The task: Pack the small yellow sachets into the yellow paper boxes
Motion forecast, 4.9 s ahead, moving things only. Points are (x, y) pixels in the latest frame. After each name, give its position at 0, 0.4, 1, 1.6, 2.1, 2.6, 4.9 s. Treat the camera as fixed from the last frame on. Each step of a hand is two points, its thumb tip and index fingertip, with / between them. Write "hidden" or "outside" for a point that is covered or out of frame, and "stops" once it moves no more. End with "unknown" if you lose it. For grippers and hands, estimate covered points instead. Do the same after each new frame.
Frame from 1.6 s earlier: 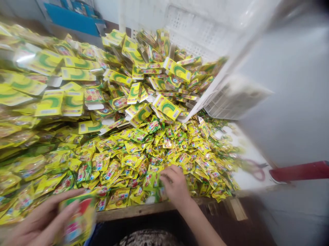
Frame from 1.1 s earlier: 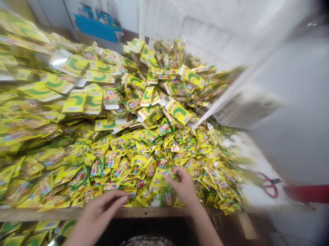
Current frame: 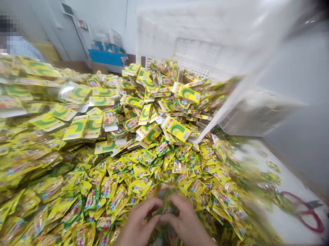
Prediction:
bunch of yellow and green sachets: (164, 200) (171, 198) (164, 227) hidden hidden hidden hidden
yellow paper box: (151, 135) (152, 135) (139, 220) (147, 229) (143, 234) (145, 238) hidden
left hand: (160, 216)/(164, 211) (149, 139)/(143, 139) (123, 214)/(134, 198) (145, 228)/(143, 195) outside/(151, 235) outside/(148, 231) (137, 241)/(140, 232)
right hand: (165, 217)/(163, 208) (172, 204)/(176, 206) (162, 236)/(160, 221) (156, 227)/(146, 222) (157, 230)/(144, 235) (154, 236)/(151, 231) (178, 233)/(175, 234)

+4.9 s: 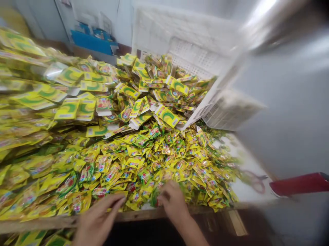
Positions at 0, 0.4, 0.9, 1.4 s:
yellow paper box: (168, 115) (168, 115) (170, 132) (156, 158)
left hand: (130, 199)/(132, 194) (154, 150)/(157, 139) (135, 138)/(135, 131) (123, 145)/(127, 138)
right hand: (162, 196)/(161, 195) (171, 164)/(169, 158) (171, 152)/(171, 145) (172, 148)/(166, 145)

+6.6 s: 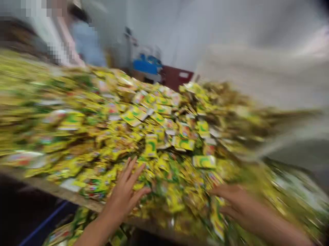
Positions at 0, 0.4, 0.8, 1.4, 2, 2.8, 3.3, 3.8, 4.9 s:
yellow paper box: hidden hidden hidden hidden hidden (253, 206) (253, 206) (253, 206) (262, 241)
bunch of yellow and green sachets: hidden hidden hidden hidden hidden outside (283, 237) (286, 235) outside
left hand: (149, 190)/(147, 168) (181, 201)/(178, 179) (182, 180)/(171, 163) (184, 178)/(178, 163) (206, 171)/(202, 167) (224, 206)/(224, 197) (255, 238)/(255, 236) (270, 219)/(268, 219) (257, 242)/(252, 226)
right hand: (218, 206)/(213, 194) outside/(215, 215) (188, 152)/(191, 146) (186, 148)/(192, 138) (236, 181)/(225, 172) outside (287, 221)/(282, 221) (302, 240)/(295, 236) outside/(254, 244)

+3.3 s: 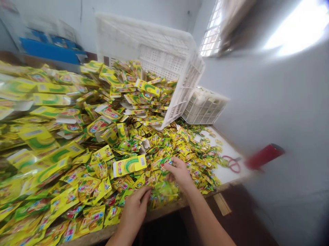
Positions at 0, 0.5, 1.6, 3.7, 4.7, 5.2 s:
yellow paper box: (130, 165) (130, 165) (117, 193) (114, 232) (129, 202) hidden
bunch of yellow and green sachets: (163, 176) (166, 173) (137, 196) hidden hidden hidden
left hand: (151, 190)/(154, 187) (159, 168)/(159, 169) (125, 195)/(125, 184) (118, 204)/(123, 199) (126, 208)/(126, 192) unknown
right hand: (164, 163)/(167, 165) (168, 171)/(170, 171) (134, 204)/(134, 197) (124, 205)/(128, 195) (136, 204)/(131, 199) (164, 169)/(164, 162)

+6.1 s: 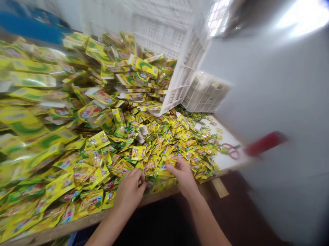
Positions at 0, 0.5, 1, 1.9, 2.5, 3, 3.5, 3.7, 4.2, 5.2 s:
bunch of yellow sachets: (164, 174) (140, 181) (139, 184) (143, 186) (145, 168) hidden hidden hidden hidden hidden
yellow paper box: (54, 139) (54, 139) (41, 144) (121, 194) (132, 178) (131, 184) (126, 190) (127, 193) (127, 187) (126, 189)
left hand: (147, 179)/(144, 182) (136, 184)/(132, 185) (81, 153)/(84, 151) (115, 187)/(122, 175) (132, 178)/(129, 170) (135, 187)/(135, 175) (123, 187)/(130, 180) (122, 190)/(127, 182) (123, 185)/(126, 176) (124, 193)/(127, 184)
right hand: (166, 166)/(168, 161) (138, 183)/(146, 175) (144, 180)/(144, 179) (143, 183)/(141, 180) (144, 163)/(144, 157) (137, 176)/(133, 175) (136, 187)/(137, 177) (129, 189)/(133, 186) (126, 181)/(129, 179) (134, 188)/(130, 185)

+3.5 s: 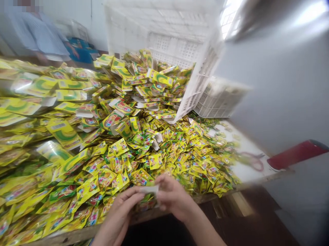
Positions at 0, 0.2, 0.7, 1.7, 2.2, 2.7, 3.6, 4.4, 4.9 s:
bunch of green and yellow sachets: hidden hidden hidden hidden (182, 182) (182, 176) (154, 179) (157, 185) (157, 187)
yellow paper box: (75, 163) (75, 163) (75, 163) (75, 163) (75, 163) (75, 163) (75, 163) (70, 164) (67, 164)
right hand: (158, 195)/(157, 184) (150, 196)/(153, 193) (147, 187)/(150, 185) (155, 195)/(152, 192) (186, 177)/(184, 173) (183, 171)/(185, 170) (153, 172)/(155, 169) (155, 183)/(162, 187) (156, 185)/(157, 186)

